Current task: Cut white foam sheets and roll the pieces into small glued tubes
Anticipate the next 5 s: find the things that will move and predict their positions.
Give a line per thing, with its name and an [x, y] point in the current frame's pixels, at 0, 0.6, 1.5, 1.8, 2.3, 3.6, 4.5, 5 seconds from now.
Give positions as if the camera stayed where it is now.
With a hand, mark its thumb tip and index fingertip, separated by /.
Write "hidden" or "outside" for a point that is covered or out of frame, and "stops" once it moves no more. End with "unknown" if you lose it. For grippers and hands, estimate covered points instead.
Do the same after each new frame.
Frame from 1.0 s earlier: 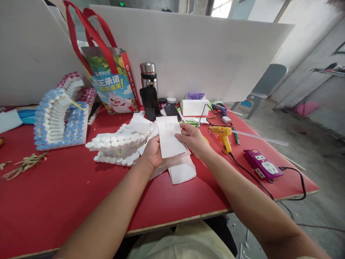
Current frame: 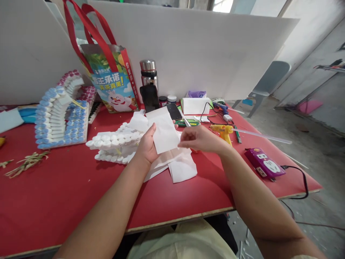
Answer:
stack of white foam sheets: [164, 130] [163, 130] [167, 128] [169, 127] [174, 139] [157, 125] [157, 128] [175, 143]
white foam sheet: [183, 168] [179, 169] [177, 144] [177, 140] [185, 142] hidden hidden hidden
white foam sheet: hidden hidden hidden hidden hidden [179, 147] [186, 147] [183, 145]
left hand: [158, 123]/[172, 122] [156, 122]/[170, 121] [163, 126]/[178, 129] [167, 127]/[180, 130] [177, 131]/[184, 128] [152, 118]/[166, 116] [154, 121]/[166, 119] [180, 135]/[192, 134]
right hand: [179, 146]/[184, 144] [192, 170]/[196, 169] [186, 147]/[185, 141] [184, 127]/[182, 127] [187, 119]/[187, 123] [185, 127]/[194, 135] [195, 128]/[194, 125] [188, 127]/[188, 123]

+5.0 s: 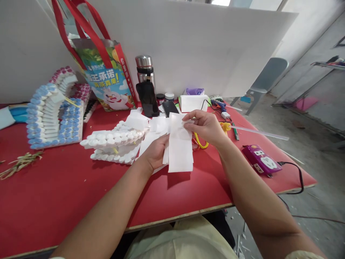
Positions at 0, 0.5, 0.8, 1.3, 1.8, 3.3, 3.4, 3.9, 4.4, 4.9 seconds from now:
stack of white foam sheets: [172, 141] [175, 142] [171, 133] [150, 122] [151, 122] [167, 137] [166, 137] [174, 137] [150, 123] [149, 123]
white foam sheet: hidden hidden hidden [174, 137] [180, 131] [178, 134] [176, 134] [175, 135] hidden hidden
left hand: [178, 133]/[189, 131] [175, 130]/[187, 131] [168, 126]/[179, 124] [145, 115]/[154, 108] [148, 116]/[157, 109] [169, 126]/[177, 125] [166, 125]/[176, 124] [167, 123]/[180, 125] [142, 116]/[155, 111] [140, 116]/[151, 110]
right hand: [185, 124]/[185, 121] [186, 124]/[184, 120] [189, 118]/[188, 110] [175, 141]/[171, 128] [188, 122]/[185, 123] [184, 118]/[190, 114] [181, 122]/[186, 116] [179, 126]/[182, 122] [191, 120]/[192, 118] [182, 134]/[187, 133]

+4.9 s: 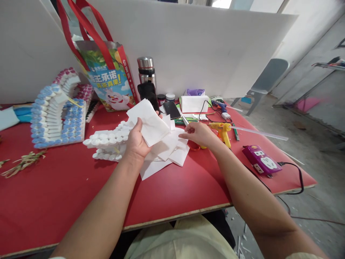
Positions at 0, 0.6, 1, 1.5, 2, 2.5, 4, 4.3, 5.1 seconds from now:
stack of white foam sheets: [150, 123] [154, 125] [163, 129] [173, 141] [174, 142] [175, 141] [150, 122] [151, 121] [148, 121]
white foam sheet: [175, 140] [187, 118] [193, 134] [175, 137] [175, 139] [177, 139] hidden hidden hidden
left hand: [141, 116]/[152, 111] [150, 117]/[165, 117] [161, 122]/[173, 122] [172, 127]/[181, 130] [168, 124]/[181, 128] [178, 134]/[181, 133] [145, 117]/[155, 111] [146, 117]/[156, 111] [143, 117]/[153, 111]
right hand: [182, 134]/[187, 133] [198, 111]/[199, 110] [192, 117]/[192, 116] [186, 119]/[185, 119] [184, 120]/[184, 121] [185, 121]/[185, 121] [165, 147]/[170, 141] [164, 152]/[166, 143] [185, 122]/[184, 122]

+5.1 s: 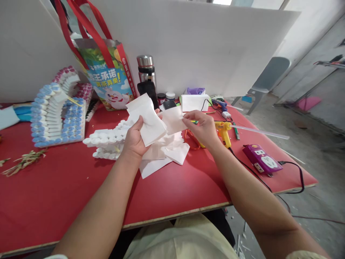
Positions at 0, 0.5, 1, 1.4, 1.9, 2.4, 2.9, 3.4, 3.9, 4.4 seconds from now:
stack of white foam sheets: [148, 120] [160, 129] [160, 130] [162, 130] [162, 132] [169, 133] [163, 135] [168, 143] [168, 135] [170, 135]
white foam sheet: [174, 120] [176, 120] [186, 114] [186, 124] [182, 129] [170, 132] hidden hidden hidden hidden
white foam sheet: hidden hidden hidden hidden hidden hidden [155, 125] [141, 119] [170, 131] [171, 133]
left hand: [143, 115]/[153, 110] [159, 122]/[166, 121] [159, 122]/[168, 124] [160, 123]/[169, 124] [162, 125]/[169, 123] [159, 118]/[176, 121] [173, 133]/[178, 132] [173, 136]/[175, 131] [168, 127]/[176, 124] [163, 122]/[176, 123]
right hand: [185, 120]/[184, 121] [191, 117]/[189, 118] [196, 113]/[196, 115] [191, 115]/[192, 118] [187, 122]/[182, 117] [175, 130]/[173, 121] [164, 125]/[155, 115] [148, 111]/[142, 112] [175, 121]/[179, 133] [175, 122]/[183, 134]

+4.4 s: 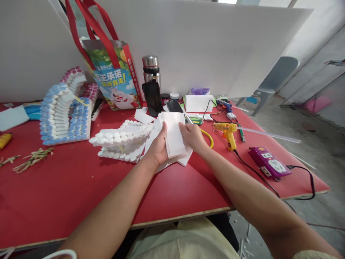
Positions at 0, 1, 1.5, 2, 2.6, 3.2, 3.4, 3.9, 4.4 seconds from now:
stack of white foam sheets: [174, 135] [146, 116] hidden hidden [175, 137] [151, 120] [150, 120] [153, 121] [170, 136]
white foam sheet: hidden [169, 127] [198, 125] [176, 132] [176, 136] hidden hidden hidden hidden
white foam sheet: hidden hidden hidden hidden hidden [173, 137] [173, 137] [182, 126] [171, 122]
left hand: [168, 123]/[181, 124] [150, 117]/[154, 112] unknown
right hand: [179, 123]/[187, 135] [176, 128]/[173, 126] [198, 113]/[202, 107] [187, 128]/[183, 113] [188, 132]/[181, 117] [189, 127]/[186, 121] [186, 133]/[179, 122] [192, 122]/[187, 114] [175, 139]/[163, 125]

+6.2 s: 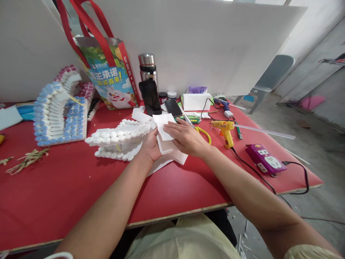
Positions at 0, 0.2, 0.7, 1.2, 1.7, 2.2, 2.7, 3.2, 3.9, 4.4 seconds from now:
stack of white foam sheets: [166, 133] [166, 133] [149, 118] [145, 117] [151, 122] [169, 132] [167, 126] [170, 136] [173, 134] [172, 133]
white foam sheet: hidden hidden hidden hidden [189, 115] [172, 126] [167, 124] [165, 130] [174, 132] [172, 133]
left hand: [163, 125]/[173, 123] [158, 122]/[172, 121] [147, 115]/[156, 108] [140, 113]/[147, 104] [150, 116]/[158, 112] [167, 126]/[176, 123] [168, 127]/[174, 126] [170, 127]/[177, 121] [165, 122]/[179, 123] [172, 127]/[176, 122]
right hand: [175, 138]/[162, 132] [174, 140]/[163, 135] [178, 127]/[173, 121] [163, 143]/[164, 138] [193, 112]/[194, 116] [178, 120]/[180, 126] [163, 139]/[165, 134] [173, 129]/[176, 122] [180, 122]/[185, 123] [180, 121]/[184, 124]

